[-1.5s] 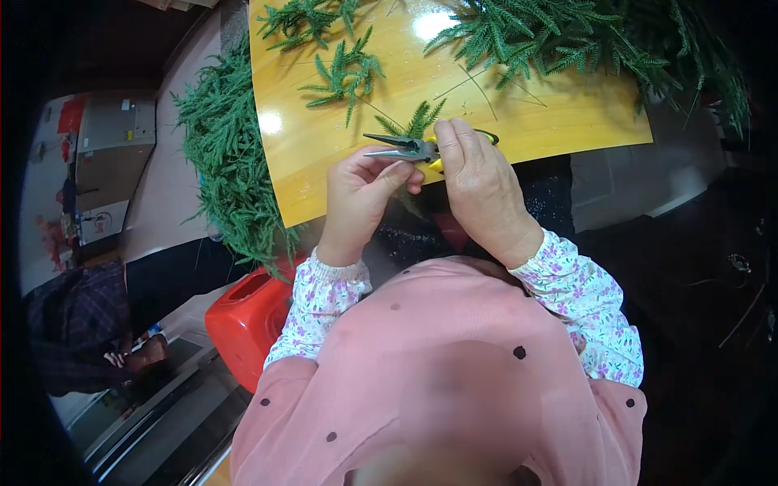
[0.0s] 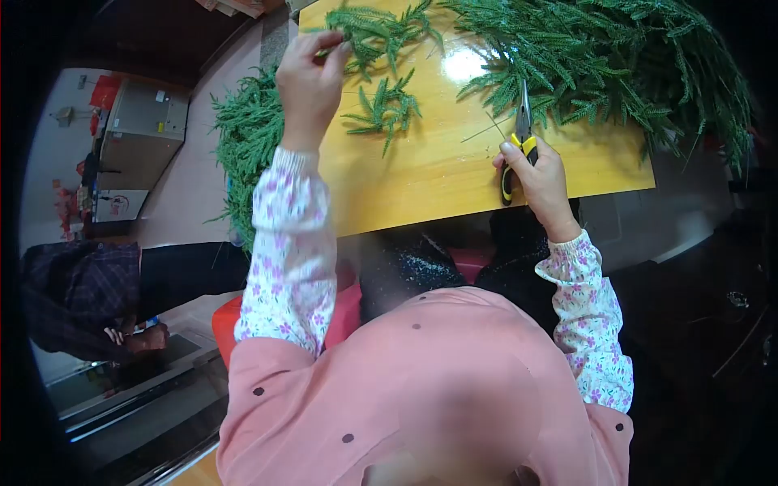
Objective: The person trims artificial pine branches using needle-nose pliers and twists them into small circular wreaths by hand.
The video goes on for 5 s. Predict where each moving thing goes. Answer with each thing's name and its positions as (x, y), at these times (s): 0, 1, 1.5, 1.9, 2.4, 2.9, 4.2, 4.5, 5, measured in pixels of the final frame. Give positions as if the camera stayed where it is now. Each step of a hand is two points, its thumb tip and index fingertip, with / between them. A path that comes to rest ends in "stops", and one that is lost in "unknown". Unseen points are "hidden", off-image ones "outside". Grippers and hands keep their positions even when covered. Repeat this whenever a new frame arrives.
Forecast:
yellow and black needle-nose pliers: (523, 140) (526, 145) (494, 164) (471, 186) (465, 189) (468, 189) (486, 190) (475, 193) (474, 193)
small pine wreath: (387, 109) (414, 139) (398, 147) (425, 154) (430, 168) (430, 166) (455, 199) (454, 200) (435, 174)
left hand: (347, 46)/(332, 32) (437, 156)/(413, 152) (400, 160)/(400, 154) (405, 169)/(410, 162) (403, 173)/(428, 177) (409, 176)/(426, 175) (439, 198)/(458, 212) (439, 201)/(455, 214) (428, 196)/(436, 189)
right hand: (505, 144)/(505, 154) (507, 150)/(509, 153) (485, 173)/(473, 163) (468, 208)/(462, 184) (488, 208)/(480, 182) (488, 211)/(479, 177) (473, 200)/(483, 177) (472, 201)/(476, 179) (492, 206)/(483, 177)

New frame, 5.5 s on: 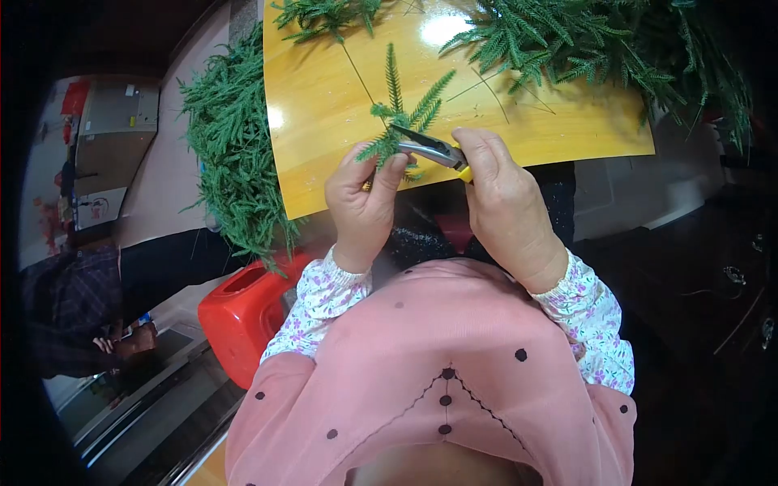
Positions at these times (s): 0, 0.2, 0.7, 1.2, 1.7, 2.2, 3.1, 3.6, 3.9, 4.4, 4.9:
yellow and black needle-nose pliers: (455, 159) (451, 157) (440, 156) (433, 145) (435, 126) (437, 111) (434, 124) (444, 125) (458, 115) (481, 119) (477, 119)
small pine wreath: (401, 131) (408, 134) (417, 138) (415, 139) (417, 127) (414, 122) (409, 119) (419, 117) (408, 115) outside hidden
left hand: (406, 158)/(406, 151) (416, 164)/(411, 154) (424, 172)/(424, 159) (426, 162)/(428, 155) (426, 138)/(433, 145) (422, 114)/(440, 132) (419, 130)/(427, 136) (428, 124)/(436, 137) (397, 113)/(414, 129) outside outside
right hand: (472, 172)/(466, 135) (472, 170)/(466, 130) (457, 171)/(456, 130) (447, 153)/(447, 122) (449, 135)/(455, 129) (450, 122)/(455, 113) (460, 131)/(451, 109) (451, 143)/(458, 123) (446, 135)/(439, 129) (467, 131)/(458, 123) (464, 132)/(455, 128)

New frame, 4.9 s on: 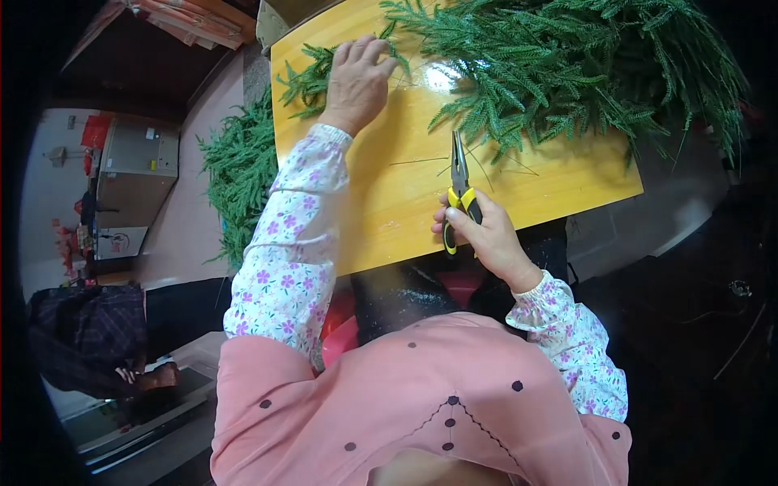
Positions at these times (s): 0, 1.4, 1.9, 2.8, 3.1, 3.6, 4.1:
yellow and black needle-nose pliers: (461, 194) (534, 247) (555, 243) (590, 284) (571, 277) (546, 264) (542, 260)
bunch of small pine wreaths: (326, 75) (326, 75) (326, 75) (326, 75) (326, 75) (342, 70) (334, 100)
thin wire offcuts: (445, 160) hidden (486, 171) hidden hidden hidden hidden
left hand: (382, 69)/(391, 57) (506, 176)/(510, 169) (490, 223)/(472, 164) (610, 257)/(629, 236) (434, 119)/(446, 107) (353, 92)/(335, 60) (320, 95)/(314, 81)
right hand: (449, 209)/(443, 204) (520, 259)/(518, 248) (539, 253)/(536, 241) (566, 296)/(569, 266) (546, 285)/(551, 263) (526, 275)/(530, 258) (524, 270)/(526, 254)

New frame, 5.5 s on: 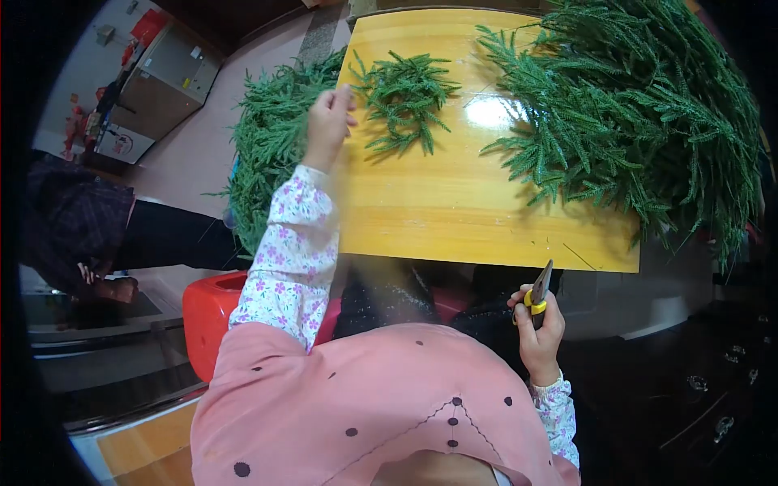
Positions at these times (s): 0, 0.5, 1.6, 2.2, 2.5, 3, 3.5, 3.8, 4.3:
yellow and black needle-nose pliers: (536, 300) (533, 300) (532, 303) (533, 300) (530, 302) (527, 295) (509, 249) (522, 199) (524, 200)
bunch of small pine wreaths: (405, 97) (408, 99) (376, 78) (406, 258) outside hidden hidden hidden hidden
left hand: (351, 88)/(351, 95) (386, 129)/(378, 106) (328, 73)/(363, 70) (380, 251)/(414, 233) outside (446, 229)/(448, 220) (436, 247)/(438, 237) (430, 247)/(430, 239) (428, 251)/(429, 243)
right hand: (517, 304)/(523, 292) (516, 305)/(522, 293) (514, 308)/(522, 296) (522, 303)/(526, 289) (515, 309)/(523, 294) (517, 304)/(528, 286) (510, 266)/(522, 247) (515, 208)/(529, 200) (568, 128)/(569, 130)

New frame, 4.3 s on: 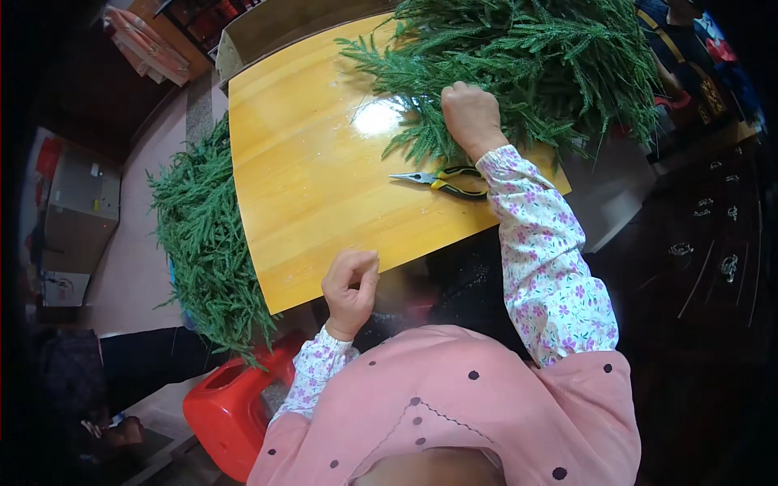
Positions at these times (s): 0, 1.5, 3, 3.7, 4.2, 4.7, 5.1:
artificial pine branch with wire stem: hidden (351, 247) (381, 276) (378, 278) (389, 301) (379, 282) (394, 283)
left hand: (374, 265)/(371, 258) (342, 235)/(337, 224) (374, 259)/(372, 271) (366, 249)/(368, 275) (382, 277)/(374, 292) (378, 249)/(376, 257) (382, 249)/(388, 269)
right hand: (450, 100)/(452, 101) (413, 254)/(398, 246) (388, 267)/(391, 263) (384, 261)/(381, 248) (395, 296)/(396, 278) (397, 271)/(394, 261) (408, 268)/(406, 257)

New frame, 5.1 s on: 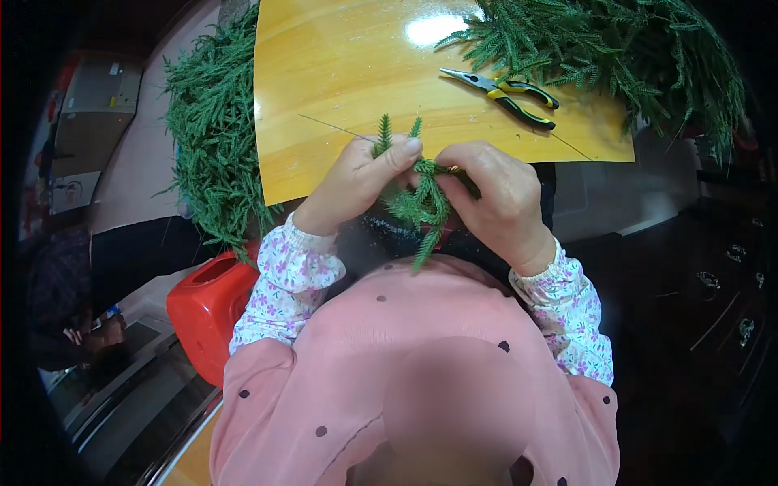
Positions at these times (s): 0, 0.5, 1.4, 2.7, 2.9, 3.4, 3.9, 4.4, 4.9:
artificial pine branch with wire stem: (421, 192) (423, 191) (451, 191) (434, 187) (430, 190) (425, 196) (433, 208) (431, 207) (407, 198)
left hand: (416, 145)/(416, 173) (402, 136)/(417, 167) (449, 181)/(421, 179) (379, 159)/(419, 144) (366, 178)/(410, 158) (412, 178)/(403, 153) (424, 182)/(406, 157) (411, 175)/(412, 165) (414, 168)/(402, 151)
right hand: (443, 177)/(447, 161) (441, 170)/(444, 155) (451, 150)/(453, 179) (448, 155)/(438, 163) (440, 163)/(432, 170) (458, 177)/(429, 181) (407, 212)/(410, 206) (423, 196)/(427, 179) (441, 172)/(434, 156)

